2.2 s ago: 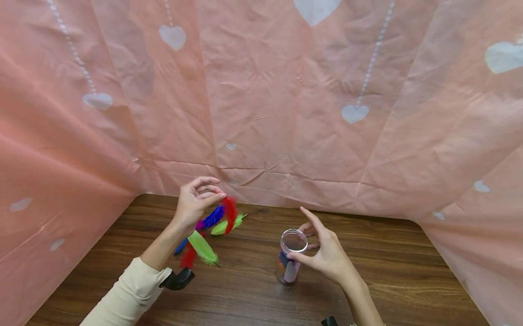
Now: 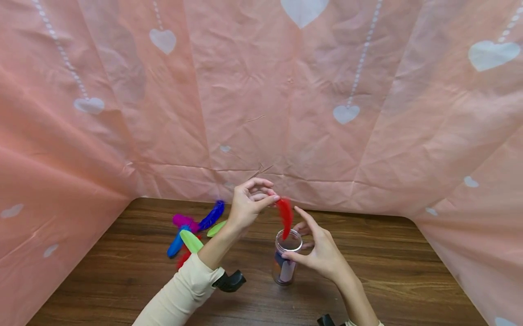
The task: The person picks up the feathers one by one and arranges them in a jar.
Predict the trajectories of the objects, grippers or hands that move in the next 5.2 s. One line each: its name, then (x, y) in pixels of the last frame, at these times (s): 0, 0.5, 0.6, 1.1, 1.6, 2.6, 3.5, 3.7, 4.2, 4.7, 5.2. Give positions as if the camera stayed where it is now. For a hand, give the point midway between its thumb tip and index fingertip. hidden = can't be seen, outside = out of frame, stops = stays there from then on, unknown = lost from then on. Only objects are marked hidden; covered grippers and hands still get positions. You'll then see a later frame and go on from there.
red feather: (286, 216) (290, 222) (290, 224) (287, 235) (287, 238) (291, 243) hidden hidden hidden hidden hidden
left hand: (281, 193) (284, 203) (285, 205) (287, 216) (289, 220) (297, 229) (296, 230) (289, 227) (267, 224) (244, 222) (229, 222)

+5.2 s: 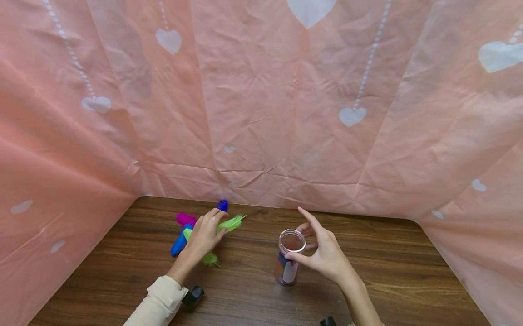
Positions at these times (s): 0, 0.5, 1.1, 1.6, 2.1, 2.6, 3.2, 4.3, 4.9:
lime green feather: (230, 224) (230, 224) (230, 224) (230, 225) (230, 225) (222, 225) (219, 227) (215, 236) (229, 238)
left hand: (231, 222) (225, 226) (223, 233) (221, 229) (219, 227) (214, 219) (209, 210) (212, 207) (221, 202)

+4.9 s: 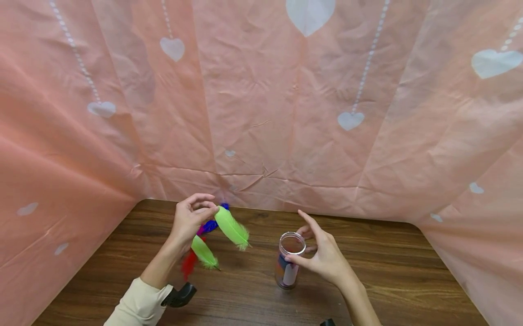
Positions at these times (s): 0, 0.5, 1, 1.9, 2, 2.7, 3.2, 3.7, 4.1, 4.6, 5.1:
lime green feather: (232, 227) (244, 223) (259, 217) (279, 222) (280, 225) (289, 238) (292, 244) (294, 246) (295, 247) (295, 247) (291, 246)
left hand: (222, 204) (231, 198) (245, 192) (269, 199) (271, 201) (288, 222) (295, 231) (297, 234) (298, 238) (297, 238) (286, 230)

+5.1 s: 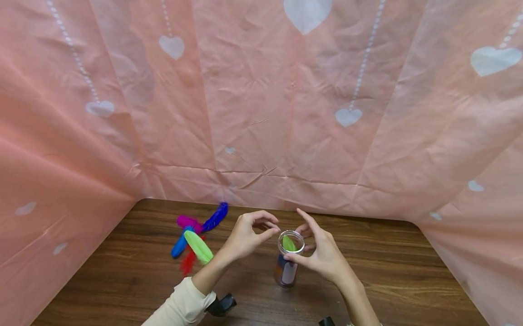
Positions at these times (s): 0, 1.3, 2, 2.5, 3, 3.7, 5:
magenta feather: (190, 223) (190, 223) (190, 223) (190, 223) (202, 223) (202, 225) (200, 220)
left hand: (284, 228) (208, 217) (205, 219) (207, 224) (205, 227) (204, 223) (203, 207)

